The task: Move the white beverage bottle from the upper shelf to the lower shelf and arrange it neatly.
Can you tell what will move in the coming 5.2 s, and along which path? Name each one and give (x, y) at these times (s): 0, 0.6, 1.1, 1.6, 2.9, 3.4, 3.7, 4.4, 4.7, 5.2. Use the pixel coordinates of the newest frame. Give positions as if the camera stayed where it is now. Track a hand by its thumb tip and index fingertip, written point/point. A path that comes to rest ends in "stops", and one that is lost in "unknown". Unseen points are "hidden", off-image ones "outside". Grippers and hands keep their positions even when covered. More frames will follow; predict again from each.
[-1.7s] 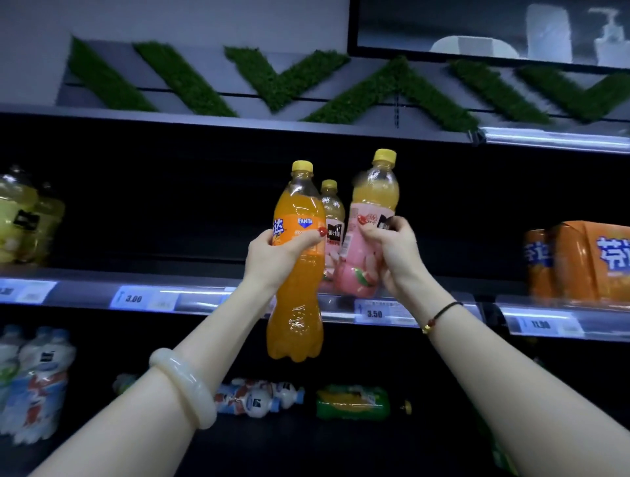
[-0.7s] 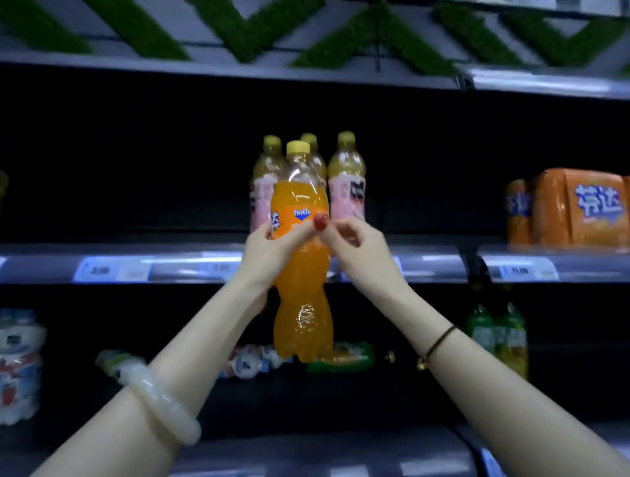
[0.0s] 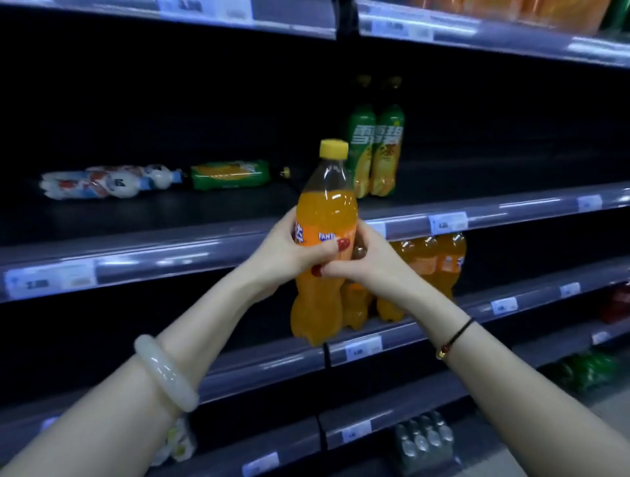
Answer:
orange Fanta bottle: (324, 243) (351, 295) (331, 290) (330, 289) hidden hidden hidden hidden hidden hidden
white bottle with red and blue label: (93, 184) (93, 184) (93, 184) (93, 184) (93, 184) (99, 183) (104, 189) (3, 162) outside outside
white bottle with red and blue label: (143, 177) (143, 177) (143, 177) (143, 177) (143, 177) (143, 177) (143, 176) (90, 167) outside outside
left hand: (350, 249)/(334, 214) (369, 302)/(346, 275) (345, 290)/(321, 270) (344, 287)/(318, 269) (113, 188)/(112, 171) (90, 196)/(89, 160) (106, 191)/(108, 164) (19, 161)/(10, 147) outside outside
right hand: (314, 270)/(323, 227) (353, 321)/(347, 283) (328, 305)/(330, 282) (332, 295)/(341, 290) (146, 198)/(142, 191) (161, 184)/(156, 170) (167, 188)/(166, 167) (52, 100)/(58, 104) outside outside

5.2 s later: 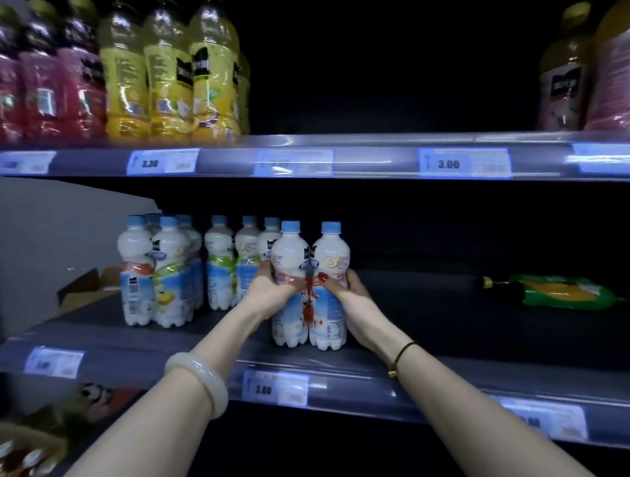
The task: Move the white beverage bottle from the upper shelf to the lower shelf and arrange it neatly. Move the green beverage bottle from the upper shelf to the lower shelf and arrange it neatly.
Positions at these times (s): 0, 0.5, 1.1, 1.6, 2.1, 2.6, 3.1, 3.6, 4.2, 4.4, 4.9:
white bottle with red and blue label: (289, 285) (218, 279) (212, 271) (209, 275) (209, 275) (209, 275) (209, 275) (209, 275) hidden hidden hidden
white bottle with red and blue label: (329, 286) (256, 281) (245, 279) (241, 278) (241, 278) (241, 278) (241, 278) (241, 278) hidden hidden hidden
white bottle with green and blue label: (326, 279) (326, 279) (326, 279) (319, 275) (321, 278) (331, 278) (289, 271) (286, 280) hidden hidden hidden
green Sprite bottle with yellow cap: (571, 293) (571, 293) (571, 293) (571, 293) (571, 293) (571, 293) (571, 293) (571, 293) (557, 295) (554, 296) (540, 310)
green Sprite bottle with yellow cap: (529, 282) (529, 282) (529, 282) (529, 282) (529, 282) (529, 282) (529, 282) (529, 282) (529, 282) (529, 282) (549, 282)
left hand: (306, 279)/(286, 260) (220, 274)/(211, 267) (214, 277)/(197, 263) (282, 267)/(279, 252) (322, 301)/(332, 275) (345, 280)/(324, 265) (296, 293)/(266, 256) (350, 303)/(345, 264) (539, 299)/(544, 281) (559, 304)/(563, 287) (596, 320)/(574, 289)
right hand: (318, 279)/(324, 270) (247, 279)/(263, 266) (237, 278)/(251, 274) (319, 283)/(322, 280) (340, 293)/(341, 283) (321, 239)/(318, 258) (279, 260)/(286, 268) (349, 270)/(342, 285) (571, 309)/(568, 278) (586, 312)/(573, 275) (592, 284)/(579, 286)

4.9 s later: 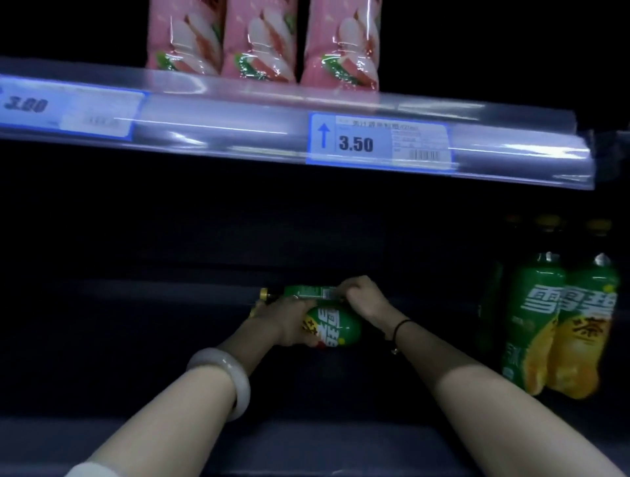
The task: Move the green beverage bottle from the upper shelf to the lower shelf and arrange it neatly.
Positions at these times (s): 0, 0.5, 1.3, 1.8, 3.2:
green Sprite bottle with yellow cap: (315, 326) (261, 330) (267, 287) (345, 310) (573, 332)
green Sprite bottle with yellow cap: (317, 294) (316, 298) (363, 283) (403, 306) (609, 331)
left hand: (319, 341)/(319, 303) (258, 335)/(263, 295) (283, 274)/(272, 267) (375, 334)/(357, 290) outside/(555, 306)
right hand: (335, 297)/(332, 299) (327, 315)/(329, 282) (346, 289)/(355, 275) (386, 322)/(402, 295) outside

